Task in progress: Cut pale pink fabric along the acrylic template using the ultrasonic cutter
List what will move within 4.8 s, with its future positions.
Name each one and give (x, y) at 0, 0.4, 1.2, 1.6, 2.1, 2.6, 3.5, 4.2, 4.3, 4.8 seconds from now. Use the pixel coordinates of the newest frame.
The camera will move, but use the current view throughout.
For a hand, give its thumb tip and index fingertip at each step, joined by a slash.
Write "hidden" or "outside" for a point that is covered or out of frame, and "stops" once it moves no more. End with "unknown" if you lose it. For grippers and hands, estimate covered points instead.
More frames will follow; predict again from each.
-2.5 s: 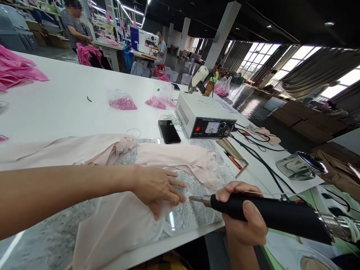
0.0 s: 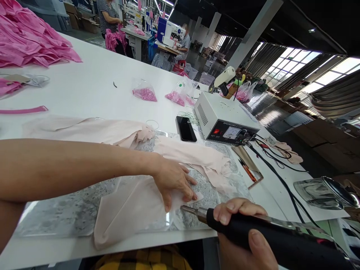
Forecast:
black handheld ultrasonic cutter: (276, 239) (285, 246) (295, 241) (292, 236) (279, 248) (271, 243) (267, 246) (287, 235) (282, 234) (301, 248)
pale pink fabric piece: (134, 208) (135, 208) (135, 209) (133, 208) (134, 209) (133, 208) (132, 211) (155, 200) (151, 200) (160, 208)
left hand: (166, 212)/(177, 205) (165, 212)/(177, 204) (175, 214)/(165, 213) (168, 213)/(164, 211) (171, 214)/(166, 212) (174, 216)/(167, 214) (170, 214)/(167, 214) (165, 228)/(169, 207) (164, 233)/(170, 209) (158, 242)/(169, 230)
right hand: (255, 227)/(243, 214) (270, 234)/(258, 219) (265, 218)/(259, 207) (264, 214)/(258, 204) (268, 241)/(252, 221) (252, 231)/(238, 215) (252, 237)/(238, 219) (274, 224)/(263, 212) (274, 225)/(263, 214) (288, 242)/(275, 225)

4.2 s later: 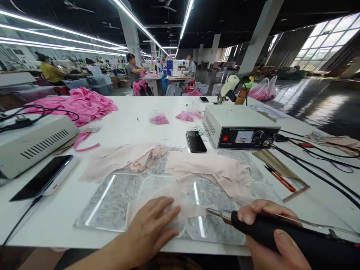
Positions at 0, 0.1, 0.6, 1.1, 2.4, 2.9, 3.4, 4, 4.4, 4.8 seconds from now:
black handheld ultrasonic cutter: (292, 238) (289, 238) (313, 254) (336, 264) (324, 243) (311, 235) (315, 234) (305, 228) stops
pale pink fabric piece: (166, 204) (164, 205) (172, 213) (180, 209) (185, 204) (183, 202) (183, 202) (185, 201) (183, 199) (183, 199)
left hand: (175, 230)/(179, 212) (176, 236)/(181, 214) (170, 242)/(181, 234) (198, 208)/(202, 210) (201, 199)/(207, 199) (201, 201)/(207, 197) (203, 200)/(207, 198) (201, 200)/(211, 200) (197, 201)/(206, 201) (196, 201)/(205, 202)
right hand: (275, 224)/(266, 213) (277, 226)/(267, 216) (296, 246)/(280, 227) (291, 237)/(280, 218) (289, 223)/(276, 208) (282, 217)/(269, 203) (287, 218)/(273, 203) (280, 215)/(266, 199) stops

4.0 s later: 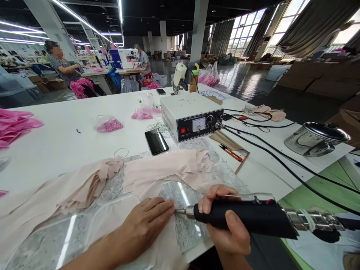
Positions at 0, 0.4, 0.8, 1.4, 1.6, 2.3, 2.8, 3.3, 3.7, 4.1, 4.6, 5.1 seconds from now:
black handheld ultrasonic cutter: (250, 218) (252, 219) (251, 219) (251, 220) (249, 221) (240, 221) (237, 220) (233, 218) (232, 215) (239, 216) (245, 222) (240, 217)
left hand: (166, 217)/(177, 211) (163, 220)/(173, 213) (161, 221)/(173, 214) (161, 221)/(175, 213) (161, 221)/(174, 214) (162, 222)/(175, 216) (165, 225)/(174, 217) (164, 224)/(175, 217) stops
right hand: (231, 211)/(219, 197) (231, 212)/(220, 198) (230, 212)/(219, 198) (229, 213)/(218, 200) (229, 212)/(218, 200) (225, 215)/(215, 203) (227, 211)/(218, 199) (217, 209)/(213, 204) (217, 208)/(211, 201) (217, 206)/(211, 198) (225, 211)/(216, 200) (217, 209)/(211, 198)

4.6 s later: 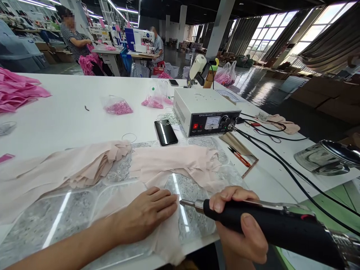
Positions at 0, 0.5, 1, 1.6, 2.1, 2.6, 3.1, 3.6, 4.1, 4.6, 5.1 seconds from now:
black handheld ultrasonic cutter: (269, 226) (263, 220) (263, 229) (264, 230) (276, 243) (273, 243) (286, 251) outside outside outside outside
left hand: (168, 211)/(179, 208) (167, 211)/(178, 208) (168, 211)/(179, 208) (168, 211)/(178, 209) (171, 224)/(172, 219) (170, 223)/(172, 218) (171, 218)/(172, 216) (164, 232)/(175, 226) (158, 235)/(172, 228) (160, 236)/(173, 228) (154, 221)/(168, 216)
right hand: (245, 212)/(235, 200) (235, 208)/(229, 196) (243, 219)/(233, 206) (241, 217)/(231, 206) (253, 231)/(239, 215) (247, 233)/(235, 218) (265, 240)/(248, 222) unknown

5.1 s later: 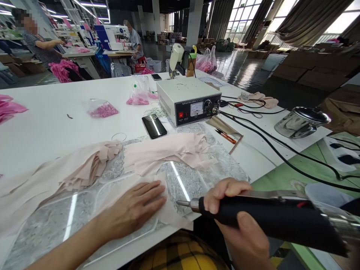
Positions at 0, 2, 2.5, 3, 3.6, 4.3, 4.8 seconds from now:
black handheld ultrasonic cutter: (269, 219) hidden hidden (260, 211) (248, 206) (237, 198) (230, 193)
pale pink fabric piece: (145, 200) (138, 197) (137, 196) stops
left hand: (153, 205)/(165, 200) (164, 224)/(172, 207) (168, 228)/(179, 209) (168, 233)/(179, 208) (168, 236)/(178, 209) (169, 238)/(178, 210) (169, 241)/(178, 210)

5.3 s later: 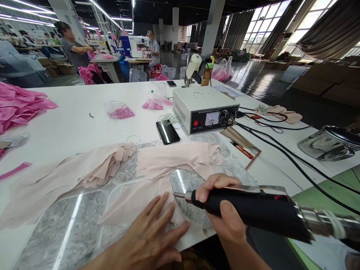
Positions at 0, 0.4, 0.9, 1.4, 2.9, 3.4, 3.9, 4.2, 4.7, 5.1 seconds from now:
black handheld ultrasonic cutter: (252, 209) (244, 200) (262, 216) (259, 218) hidden (308, 225) (313, 239) (307, 230) (283, 206) (279, 200)
pale pink fabric piece: (147, 200) (146, 202) (147, 202) (146, 203) (53, 219) stops
pale pink fabric piece: hidden hidden hidden hidden (174, 158) (167, 164) (147, 217) (150, 219) (154, 218) (155, 218)
left hand: (177, 256)/(189, 224) (174, 257)/(183, 227) (164, 242)/(173, 223) (153, 244)/(164, 222) (173, 167)/(171, 159) (174, 170)/(171, 176) (149, 220)/(156, 216) (163, 217)/(176, 204) (171, 200)/(185, 193) (171, 201)/(183, 193)
right hand: (222, 200)/(217, 189) (217, 192)/(212, 184) (240, 207)/(231, 194) (234, 210)/(224, 198) unknown

